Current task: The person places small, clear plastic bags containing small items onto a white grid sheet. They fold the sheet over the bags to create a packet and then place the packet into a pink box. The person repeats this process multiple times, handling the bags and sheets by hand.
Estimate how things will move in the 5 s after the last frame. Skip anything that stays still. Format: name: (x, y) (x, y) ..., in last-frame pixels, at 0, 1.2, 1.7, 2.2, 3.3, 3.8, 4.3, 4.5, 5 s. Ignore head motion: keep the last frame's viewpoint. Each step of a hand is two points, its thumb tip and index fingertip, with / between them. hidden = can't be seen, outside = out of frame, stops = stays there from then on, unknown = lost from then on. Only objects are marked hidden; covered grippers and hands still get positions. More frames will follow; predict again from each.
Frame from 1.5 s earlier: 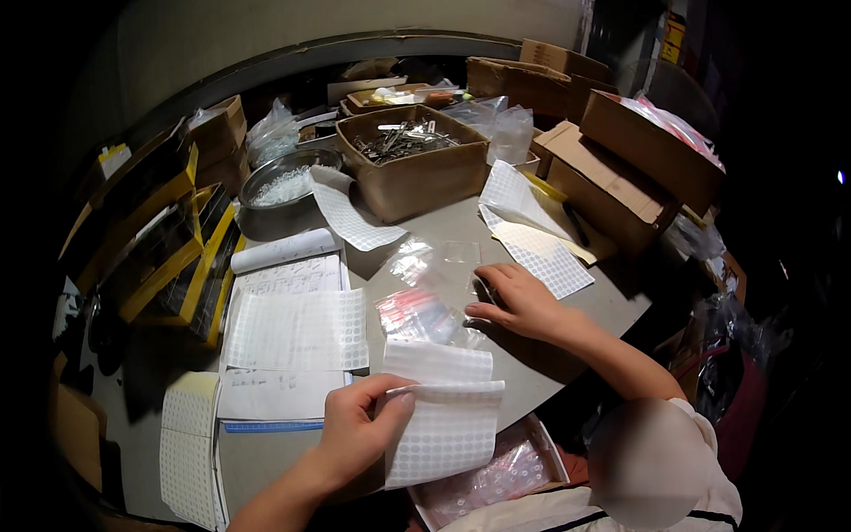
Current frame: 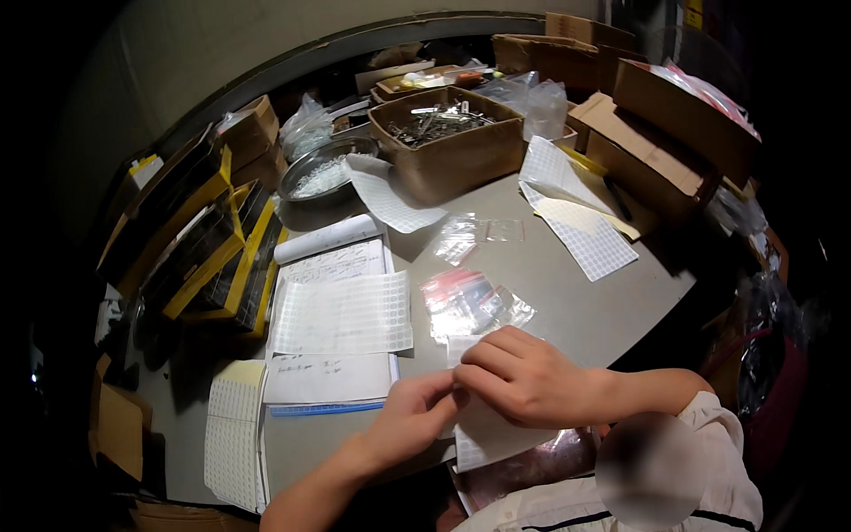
white grid sticker sheet: (499, 439) (506, 438) (502, 444) (503, 452) (499, 442) (500, 433) (503, 432) (495, 416) (453, 379)
white grid sticker sheet: (463, 350) (505, 370) (510, 372) (508, 379) (501, 370) (498, 366) (502, 365) (480, 344) (426, 296)
small clear zip bag: (513, 307) (497, 289) (524, 290) (558, 268) (553, 267) hidden hidden hidden (540, 407)
small clear zip bag: hidden hidden hidden (516, 280) (516, 280) (506, 285) (543, 278) (565, 322) (532, 379)
left hand: (468, 393)/(478, 389) (471, 401)/(482, 389) (464, 409)/(480, 393) (463, 412)/(481, 397) (464, 399)/(474, 391) (466, 397)/(476, 386) (463, 396)/(477, 385) (438, 381)/(450, 371) (389, 342)/(398, 331)
right hand: (484, 396)/(470, 377) (500, 294)/(497, 281) (530, 290)/(543, 274) (491, 365)/(487, 349) (560, 262)/(556, 252) (518, 286)/(511, 277) (553, 281)/(542, 253) (568, 329)/(549, 301) (575, 406)/(539, 379)

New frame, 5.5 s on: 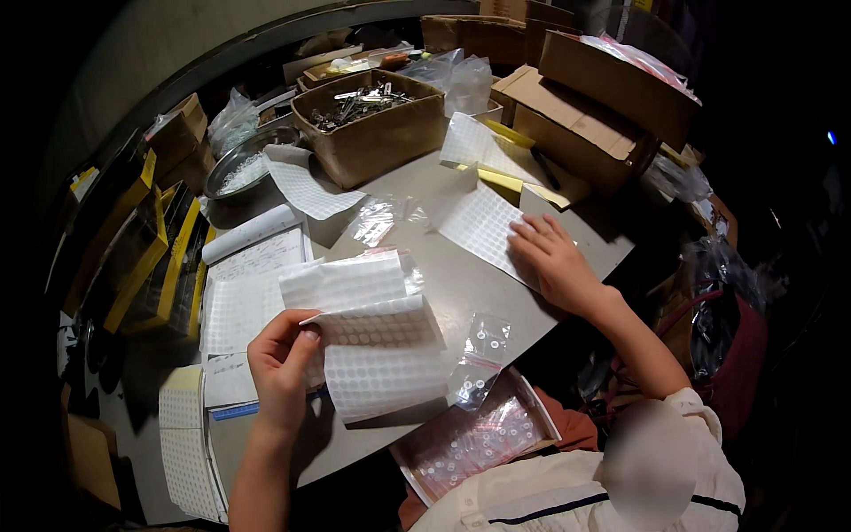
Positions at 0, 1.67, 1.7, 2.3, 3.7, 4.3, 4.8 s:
white grid sticker sheet: (383, 359) (419, 399) (421, 400) (431, 408) (406, 389) (402, 380) (396, 389)
white grid sticker sheet: (343, 282) (403, 334) (404, 334) (414, 338) (371, 325) (371, 310) (383, 326)
flat white grid sticker sheet: (492, 233) (526, 176) stops
small clear zip bag: (418, 210) (418, 210) (418, 210) (400, 196) (424, 214) stops
left hand: (312, 333)/(319, 320) (367, 373)/(380, 356) (369, 372)/(381, 355) (380, 379)/(393, 362) (339, 369)/(359, 350) (341, 359)/(356, 342) (333, 365)/(353, 338)
right hand: (530, 269)/(506, 248) (457, 212)/(440, 190) (435, 205)/(424, 189) (415, 187)/(411, 191) (411, 298)/(395, 292) (400, 309)/(378, 285) (385, 294)/(361, 309)

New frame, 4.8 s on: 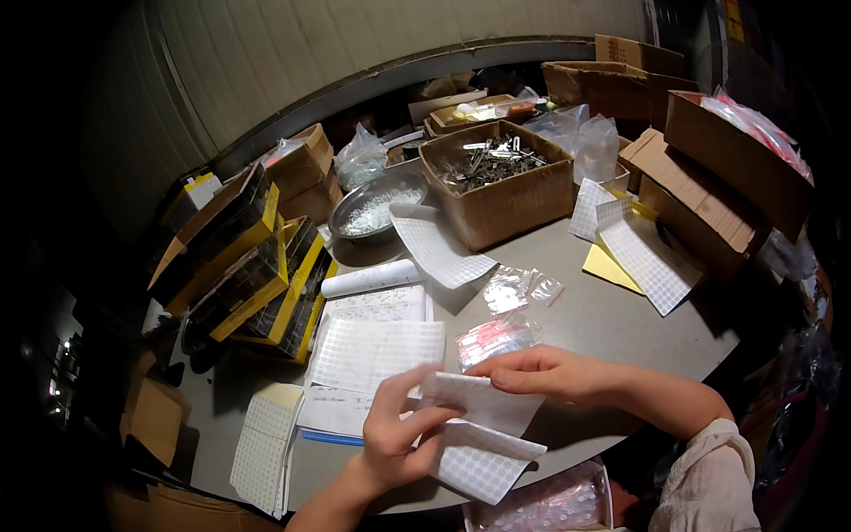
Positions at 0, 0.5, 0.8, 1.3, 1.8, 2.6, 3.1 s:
white grid sticker sheet: (481, 459) (491, 459) (503, 436) (482, 405) (493, 427) (476, 423) (482, 434)
white grid sticker sheet: (485, 402) (473, 378) (478, 384) (469, 357) (478, 367) (480, 357) (485, 368)
left hand: (431, 425)/(455, 408) (439, 431)/(460, 411) (444, 417)/(464, 397) (430, 386)/(443, 365) (432, 406)/(457, 384) (463, 417)/(455, 380) (459, 407)/(457, 393)
right hand: (494, 375)/(469, 379) (491, 389)/(498, 361) (494, 391)/(505, 376) (510, 340)/(510, 323) (499, 396)/(474, 412) (490, 420)/(478, 394) (491, 415)/(494, 404)

